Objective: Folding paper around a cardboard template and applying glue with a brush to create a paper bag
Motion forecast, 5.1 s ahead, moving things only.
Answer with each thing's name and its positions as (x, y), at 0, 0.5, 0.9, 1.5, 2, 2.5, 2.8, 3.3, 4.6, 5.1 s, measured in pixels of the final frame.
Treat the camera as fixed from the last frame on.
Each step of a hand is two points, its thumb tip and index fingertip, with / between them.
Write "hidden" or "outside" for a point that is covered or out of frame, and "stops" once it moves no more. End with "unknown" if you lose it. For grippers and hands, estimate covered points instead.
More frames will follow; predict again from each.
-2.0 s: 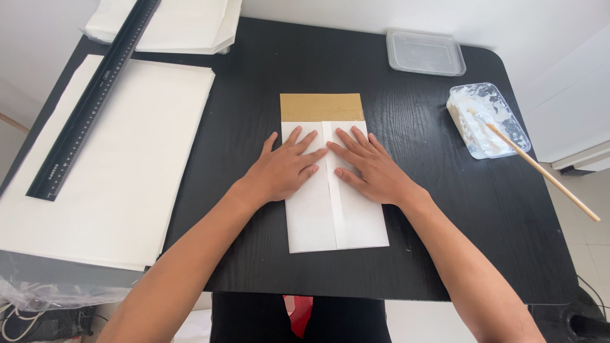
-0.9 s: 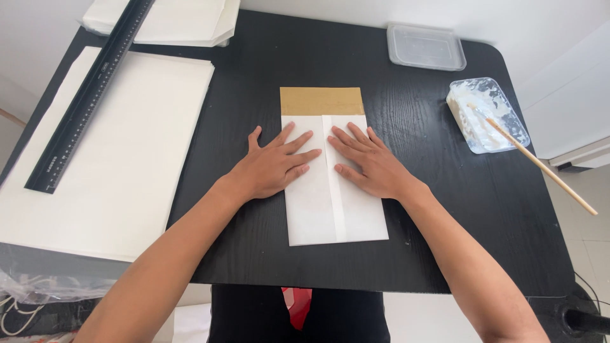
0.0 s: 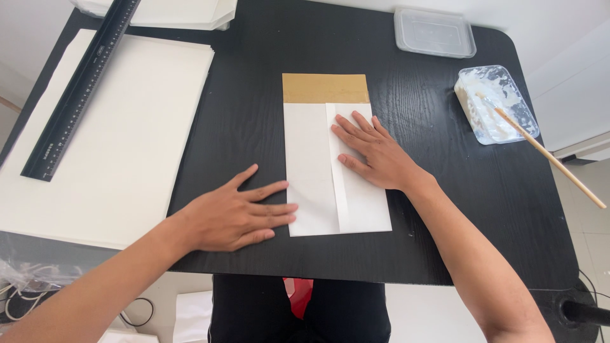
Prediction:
folded white paper sheet: (335, 168) (336, 168) (344, 168) (351, 178) (350, 178) (348, 176) (352, 174) stops
brown cardboard template: (326, 91) (325, 88) (323, 90) (308, 106) (304, 107) stops
left hand: (274, 235)/(295, 219) (277, 173)/(294, 154) (308, 192)/(324, 162) (319, 208)/(332, 179) (320, 210)/(334, 176) (322, 209)/(335, 173) (326, 208)/(337, 172) (330, 203)/(342, 170) (330, 167)/(350, 154) (328, 165)/(350, 155)
right hand: (338, 157)/(329, 129) (342, 152)/(336, 122) (366, 136)/(367, 103) (355, 153)/(348, 120) (348, 159)/(340, 126) (345, 173)/(345, 150) (360, 164)/(363, 160) (358, 163)/(360, 163) (348, 178)/(354, 173) (352, 143)/(373, 126)

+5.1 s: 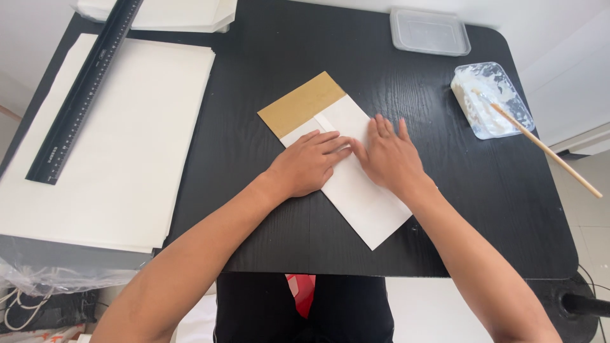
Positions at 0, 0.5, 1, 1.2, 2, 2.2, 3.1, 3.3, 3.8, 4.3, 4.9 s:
folded white paper sheet: (354, 169) (356, 168) (356, 169) (355, 169) (376, 164) (375, 168) (355, 178) (350, 176) (347, 180) stops
brown cardboard template: (303, 106) (303, 106) (303, 106) (303, 107) (320, 107) (311, 108) (279, 129) (272, 132) stops
wooden glue brush: (539, 144) (539, 144) (539, 144) (539, 144) (539, 144) (539, 144) (549, 81) (549, 61) (559, 76) (552, 75) (554, 81)
left hand: (329, 164)/(351, 153) (329, 165)/(350, 152) (331, 168)/(350, 149) (331, 165)/(356, 144) (343, 156)/(356, 146) (360, 140)/(366, 138) (351, 148)/(340, 134) (348, 147)/(332, 132) (344, 169)/(340, 136) (351, 163)/(338, 138) (347, 156)/(333, 134)
right hand: (353, 141)/(372, 124) (392, 198)/(420, 181) (417, 228)/(418, 209) (416, 225)/(415, 209) (452, 187)/(474, 165) (473, 180)/(498, 165) (571, 80)/(572, 80) (539, 61)/(533, 72) (568, 81)/(560, 78) (565, 78)/(554, 77) (567, 81)/(558, 81)

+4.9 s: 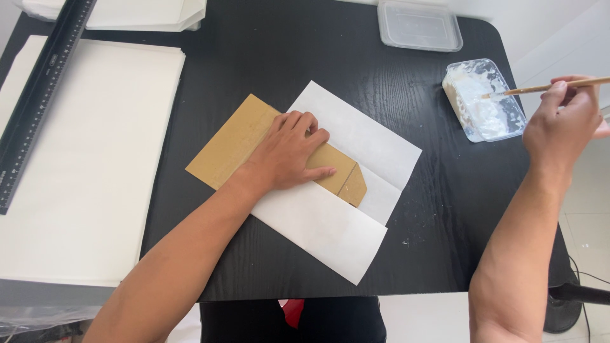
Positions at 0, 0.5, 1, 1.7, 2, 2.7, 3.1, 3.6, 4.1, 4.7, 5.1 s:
wooden glue brush: (555, 87) (554, 87) (555, 86) (551, 85) (547, 82) (506, 76) (428, 103) (389, 108) (386, 110) (390, 111) (392, 112)
left hand: (334, 169)/(318, 145) (334, 166)/(316, 143) (332, 163)/(316, 143) (332, 162)/(315, 143) (332, 160)/(315, 143) (331, 157)/(319, 137) (333, 158)/(326, 129) (335, 160)/(331, 131) stops
right hand: (567, 84)/(556, 83) (557, 88)/(547, 86) (557, 84)/(548, 85) (547, 89)/(536, 85) (536, 85)/(525, 82) (522, 74)/(515, 77) (411, 90)/(406, 90) (370, 99)/(374, 97) (367, 100)/(370, 98) (368, 103)/(373, 100) (371, 105)/(375, 101)

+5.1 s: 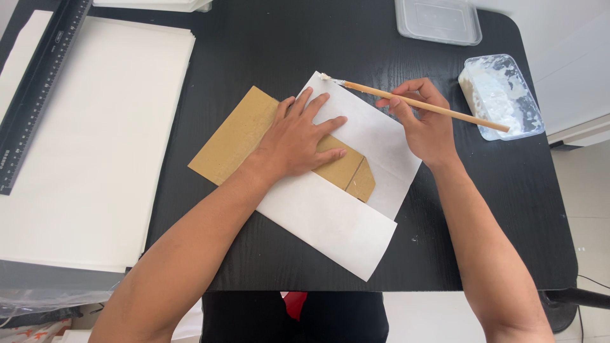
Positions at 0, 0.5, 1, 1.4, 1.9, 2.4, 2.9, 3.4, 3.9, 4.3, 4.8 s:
wooden glue brush: (415, 103) (420, 105) (433, 105) (441, 107) (457, 109) (469, 112) (481, 115) (489, 119) (501, 122) (507, 126) (512, 129)
right hand: (388, 96)/(391, 92) (395, 96)/(395, 94) (407, 95)/(404, 95) (415, 101)/(415, 97) (433, 103)/(430, 103) (440, 107)/(440, 108) (449, 111)/(448, 113) (456, 117)/(456, 118) (463, 123)/(463, 120) (472, 129)/(469, 123) (484, 128)/(476, 127)

